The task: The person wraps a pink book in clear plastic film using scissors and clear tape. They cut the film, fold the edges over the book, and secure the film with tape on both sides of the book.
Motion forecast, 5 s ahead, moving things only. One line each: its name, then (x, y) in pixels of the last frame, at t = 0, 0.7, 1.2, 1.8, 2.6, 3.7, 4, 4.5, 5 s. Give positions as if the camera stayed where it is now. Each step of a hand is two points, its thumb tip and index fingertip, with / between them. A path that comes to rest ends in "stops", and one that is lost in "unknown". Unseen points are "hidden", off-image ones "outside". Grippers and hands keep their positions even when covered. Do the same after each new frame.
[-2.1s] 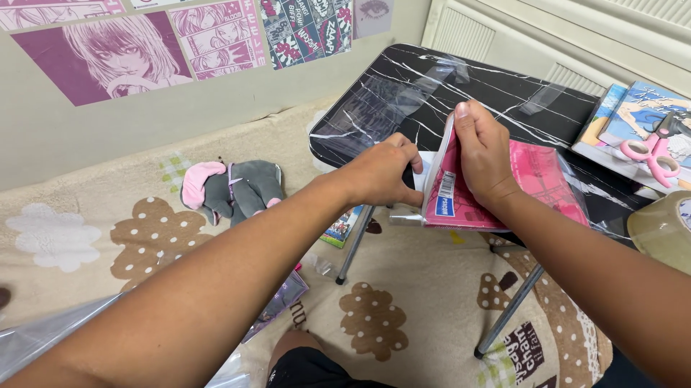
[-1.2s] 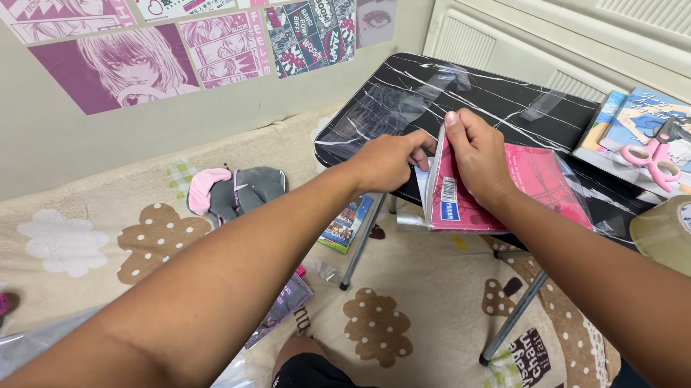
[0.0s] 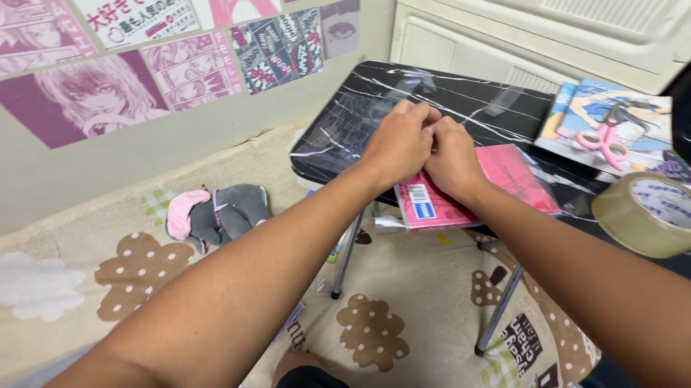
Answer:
roll of clear tape: (646, 213) (657, 201) outside outside outside outside outside outside outside
pink-handled scissors: (608, 133) (608, 133) (608, 133) (608, 133) (608, 133) (608, 133) (608, 133) (608, 133) (582, 136)
left hand: (431, 128)/(435, 114) (583, 205)/(581, 187) (666, 178)/(653, 151) (643, 160)/(645, 147) (667, 156)/(660, 148) outside outside (677, 88)/(653, 88) (587, 127)/(583, 120)
right hand: (418, 144)/(424, 131) (619, 229)/(643, 204) (665, 205)/(660, 194) (662, 200)/(653, 194) (666, 191)/(674, 173) (682, 187)/(675, 175) (674, 184)/outside (675, 181)/outside (681, 176)/outside

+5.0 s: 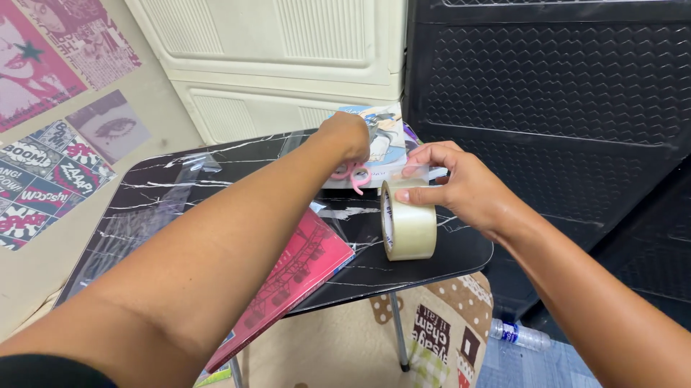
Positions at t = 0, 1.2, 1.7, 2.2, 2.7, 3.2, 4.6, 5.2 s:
roll of clear tape: (408, 220) (404, 222) (402, 222) (402, 223) (402, 222) (404, 227) (396, 264) (396, 264)
pink-handled scissors: (354, 168) (315, 176) (300, 215) (324, 205) (322, 203) (307, 205) (226, 226) (226, 232)
small piece of clear tape: hidden hidden hidden hidden hidden (412, 158) (324, 222) (325, 225)
left hand: (356, 158)/(352, 152) (299, 195)/(284, 187) (276, 231)/(268, 209) (298, 214)/(293, 197) (295, 210)/(289, 196) (277, 206)/(274, 191) (315, 221)/(287, 193) (298, 223)/(273, 193)
right hand: (399, 197)/(406, 178) (399, 188)/(403, 174) (400, 189)/(400, 170) (399, 189)/(399, 172) (398, 188)/(398, 172) (402, 198)/(398, 152) (342, 222)/(337, 223) (347, 226)/(340, 216)

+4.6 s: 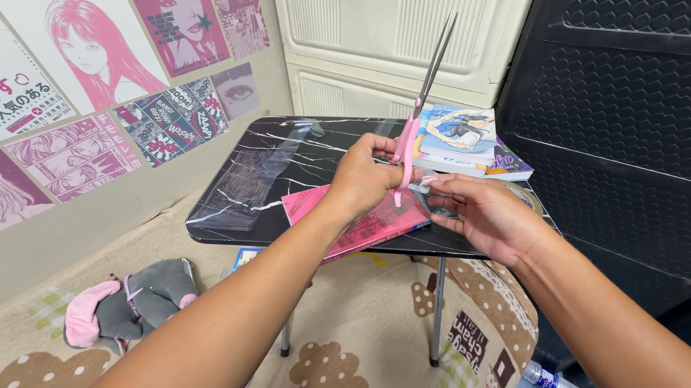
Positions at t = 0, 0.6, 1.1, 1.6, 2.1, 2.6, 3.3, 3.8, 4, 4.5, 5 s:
pink-handled scissors: (415, 121) (423, 120) (408, 187) (428, 190) (424, 194) (428, 193) (427, 211) (431, 209) (435, 207) (421, 197) (383, 119)
small piece of clear tape: (425, 180) (426, 183) (466, 141) (462, 133) (461, 132) (464, 132) (474, 166) (457, 156) (456, 155) (463, 145) (442, 164)
left hand: (421, 174)/(398, 150) (407, 172)/(390, 144) (409, 233)/(372, 239) (431, 240)/(389, 251) (422, 246)/(392, 251) (423, 244)/(394, 250) (410, 259)/(389, 257) (432, 260)/(409, 268) (440, 252)/(428, 268) (414, 248)/(385, 242) (420, 170)/(405, 159)
right hand: (442, 184)/(435, 184) (444, 189)/(438, 181) (477, 143)/(477, 145) (468, 140)/(467, 143) (463, 143)/(462, 146) (467, 147)/(465, 147) (478, 159)/(474, 164) (465, 160)/(463, 160) (465, 165)/(463, 155) (471, 151)/(471, 150) (462, 170)/(457, 164)

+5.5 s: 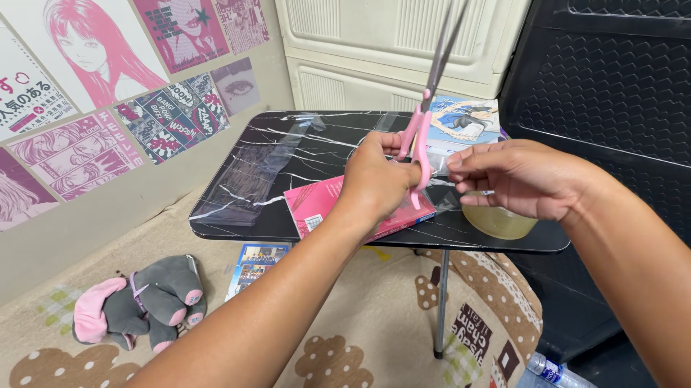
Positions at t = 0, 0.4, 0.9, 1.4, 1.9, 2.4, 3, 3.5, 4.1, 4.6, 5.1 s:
pink-handled scissors: (423, 110) (432, 114) (409, 111) (407, 110) (408, 102) (402, 98) (411, 165) (433, 180) (432, 177) (429, 180) (412, 182)
small piece of clear tape: (443, 164) (438, 171) (433, 175) (432, 175) (425, 177) (420, 176) (457, 144) (456, 137) (454, 137) (452, 138) (468, 133)
left hand: (420, 173)/(400, 148) (414, 170)/(398, 139) (426, 173)/(408, 151) (426, 174)/(412, 157) (413, 162)/(393, 139) (411, 161)/(384, 139) (411, 222)/(396, 219) (435, 230)/(416, 236) (431, 229)/(423, 230) (422, 232)/(416, 232) (392, 227)/(386, 227)
right hand: (459, 162)/(451, 169) (457, 169)/(450, 174) (458, 169)/(446, 142) (448, 173)/(444, 143) (448, 171)/(428, 173) (437, 176)/(430, 178) (470, 145)/(467, 145) (469, 137)/(467, 135) (470, 137)/(468, 136) (465, 139)/(464, 138) (480, 141)/(488, 109)

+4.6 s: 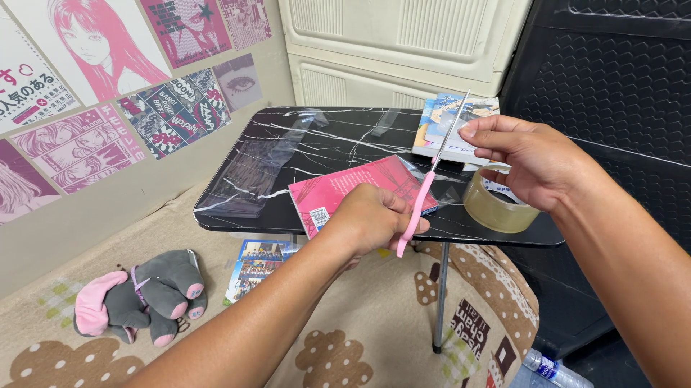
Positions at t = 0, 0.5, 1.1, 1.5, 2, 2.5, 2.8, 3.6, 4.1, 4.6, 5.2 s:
pink book in clear plastic film: (360, 196) (360, 196) (360, 196) (360, 196) (360, 196) (360, 196) (360, 196) (360, 196) (373, 204) stops
pink-handled scissors: (431, 174) (415, 175) (407, 184) (440, 125) (453, 140) (453, 134) stops
small piece of clear tape: hidden (486, 100) (508, 54) (545, 73) (556, 85) (468, 95) (387, 108) (298, 177) (289, 142) (296, 123) (316, 116)
small piece of clear tape: hidden hidden hidden (506, 130) (510, 129) (427, 129) (324, 137) (271, 196) (273, 178) (273, 173) (292, 187)
small piece of clear tape: (455, 131) (471, 127) (485, 102) (514, 98) (527, 109) (447, 113) (377, 127) hidden hidden (302, 157) (314, 152)
left hand: (423, 225)/(417, 225) (394, 220)/(387, 220) (381, 210)/(361, 202) (442, 139)/(425, 123) (464, 141)/(447, 138) (426, 125)/(422, 127) (313, 131)/(308, 135) (275, 219)/(264, 200) (268, 201)/(265, 180) (280, 200)/(266, 178) (286, 194)/(284, 187)
right hand: (468, 132)/(467, 131) (482, 134)/(490, 103) (485, 126)/(511, 62) (534, 119)/(547, 77) (553, 116)/(554, 89) (470, 122)/(471, 93) (385, 155)/(393, 106) (323, 266)/(303, 180) (304, 179)/(293, 145) (306, 165)/(296, 127) (322, 149)/(320, 121)

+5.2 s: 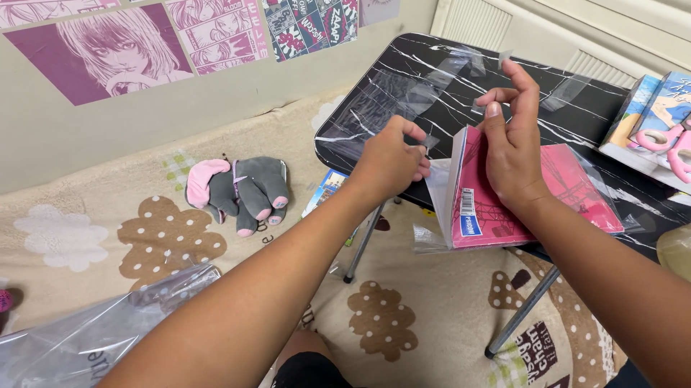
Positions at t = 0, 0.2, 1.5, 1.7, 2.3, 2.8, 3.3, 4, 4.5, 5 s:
small piece of clear tape: (504, 59) (519, 54) (535, 50) (534, 50) (532, 51) (504, 78) (493, 91) (438, 95) hidden hidden
small piece of clear tape: (478, 107) (483, 105) (489, 102) (489, 103) (489, 104) (487, 105) (487, 105) (486, 105) (513, 95) (554, 98)
left hand: (421, 146)/(419, 137) (422, 152)/(423, 142) (431, 161)/(422, 163) (433, 166)/(425, 164) (440, 170)/(418, 137) (432, 149)/(427, 139) (490, 103)/(491, 82) (434, 99)/(431, 99) (447, 167)/(443, 170) (465, 184)/(453, 181)
right hand: (491, 106)/(506, 67) (500, 102)/(519, 68) (511, 98)/(532, 67) (511, 98)/(533, 67) (509, 101)/(532, 68) (505, 101)/(512, 91) (505, 104)/(503, 101) (507, 104)/(527, 72) (542, 96)/(562, 69) (587, 116)/(619, 72)

